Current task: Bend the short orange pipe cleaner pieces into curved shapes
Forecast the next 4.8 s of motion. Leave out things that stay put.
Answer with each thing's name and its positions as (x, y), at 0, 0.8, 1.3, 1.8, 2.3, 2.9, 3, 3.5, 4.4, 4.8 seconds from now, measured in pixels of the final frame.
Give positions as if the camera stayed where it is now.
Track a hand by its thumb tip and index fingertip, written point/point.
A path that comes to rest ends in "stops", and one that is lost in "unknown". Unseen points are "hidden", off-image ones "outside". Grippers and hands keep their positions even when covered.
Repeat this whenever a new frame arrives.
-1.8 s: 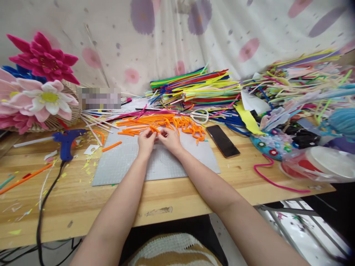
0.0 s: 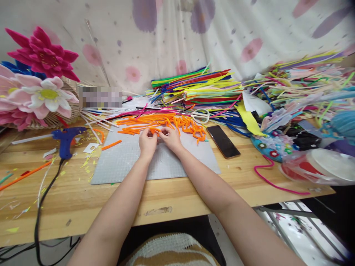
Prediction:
right hand: (159, 133)/(159, 134) (159, 133)/(159, 133) (158, 134)/(159, 134) (158, 133)/(158, 136) (159, 134)/(159, 135) (158, 134)/(158, 136) (158, 133)/(158, 135) (156, 137)/(159, 141) (157, 141)/(157, 144) (155, 140)/(157, 144)

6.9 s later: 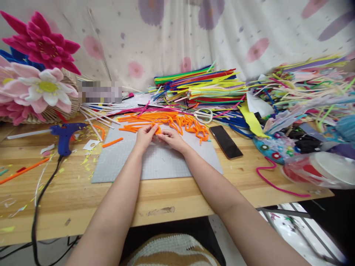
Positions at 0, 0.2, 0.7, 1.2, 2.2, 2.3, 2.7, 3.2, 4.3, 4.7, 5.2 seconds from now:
orange pipe cleaner petal: (158, 131) (158, 132) (160, 128) (163, 128) (169, 126) (169, 126) (169, 126) (166, 128) (155, 130) stops
left hand: (157, 125)/(156, 131) (154, 124)/(153, 132) (158, 127)/(157, 132) (164, 125)/(163, 132) (166, 130)/(165, 134) (166, 131)/(166, 135) (169, 132)/(166, 137) (165, 127)/(163, 133) (160, 128)/(158, 131) (160, 126)/(157, 130) (155, 121)/(155, 125)
right hand: (158, 135)/(160, 140) (162, 134)/(165, 140) (165, 125)/(172, 120) (163, 123)/(166, 127) (163, 126)/(170, 128) (163, 127)/(170, 129) (162, 129)/(170, 131) (159, 125)/(163, 130) (156, 136)/(157, 139) (154, 133)/(156, 137) (153, 134)/(155, 139)

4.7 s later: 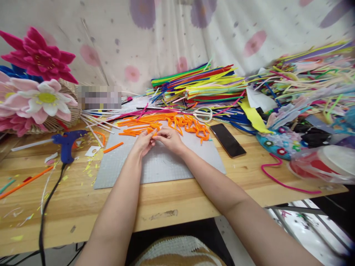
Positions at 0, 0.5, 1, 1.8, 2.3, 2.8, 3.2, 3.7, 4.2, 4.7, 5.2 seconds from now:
orange pipe cleaner petal: (152, 132) (152, 133) (151, 133) (157, 127) (187, 110) (189, 106) (186, 122) (180, 126) (168, 126) (140, 125) (145, 129)
left hand: (159, 129)/(156, 133) (153, 124)/(154, 128) (151, 124)/(150, 129) (147, 122)/(150, 125) (165, 129)/(164, 124) (162, 134)/(163, 135) (161, 134)/(161, 130) (172, 130)/(173, 134) (168, 135)/(168, 135) (143, 127)/(145, 129) (147, 127)/(149, 131)
right hand: (153, 136)/(155, 140) (152, 137)/(155, 142) (151, 139)/(153, 143) (169, 127)/(167, 131) (182, 119)/(182, 123) (181, 118)/(181, 121) (182, 128)/(184, 130) (174, 140)/(176, 142) (167, 139)/(164, 143) (172, 128)/(177, 125) (177, 131)/(176, 129)

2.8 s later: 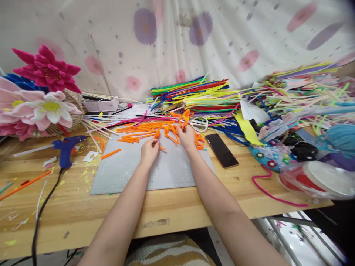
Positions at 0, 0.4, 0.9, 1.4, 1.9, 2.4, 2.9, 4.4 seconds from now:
orange pipe cleaner petal: (186, 117) (183, 132) (176, 135) (165, 136) (138, 133) (143, 137) (138, 137) hidden
left hand: (159, 142)/(160, 142) (158, 142)/(158, 138) (169, 140)/(169, 143) (164, 145)/(165, 144) (141, 136)/(143, 137) (144, 136)/(147, 139) (144, 138)/(143, 143) (147, 137)/(147, 136)
right hand: (178, 127)/(178, 130) (178, 137)/(181, 139) (170, 149)/(172, 151) (164, 147)/(161, 151) (169, 137)/(174, 134) (174, 139)/(173, 137) (177, 137)/(175, 138) (168, 143)/(168, 135)

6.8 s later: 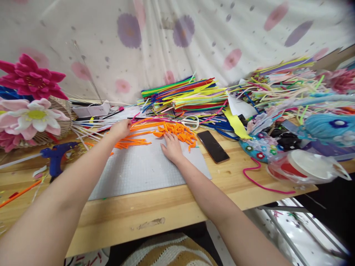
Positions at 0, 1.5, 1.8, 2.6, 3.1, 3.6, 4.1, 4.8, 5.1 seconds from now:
long orange pipe cleaner: (145, 126) (138, 136) (133, 128) (131, 160) (126, 173) (126, 173) (126, 173) (130, 171) (137, 153)
short straight orange pipe cleaner: (103, 159) (103, 159) (103, 159) (103, 159) (106, 157) (115, 153) (118, 155) hidden hidden
bunch of short orange pipe cleaners: (133, 143) (133, 143) (133, 143) (133, 143) (133, 143) (125, 138) (123, 133) (119, 142) (119, 142)
left hand: (130, 127)/(132, 126) (120, 137)/(122, 133) (116, 137)/(118, 131) (117, 166)/(118, 169) (104, 156)/(105, 157) (119, 152)/(121, 149) (119, 155)/(124, 150) (115, 142)/(119, 140) (134, 154)/(136, 152)
right hand: (162, 144)/(164, 134) (157, 140)/(153, 127) (153, 127)/(150, 124) (154, 155)/(155, 156) (138, 153)/(137, 150) (137, 138)/(130, 131) (137, 128)/(135, 128) (153, 165)/(150, 163) (150, 146)/(147, 146)

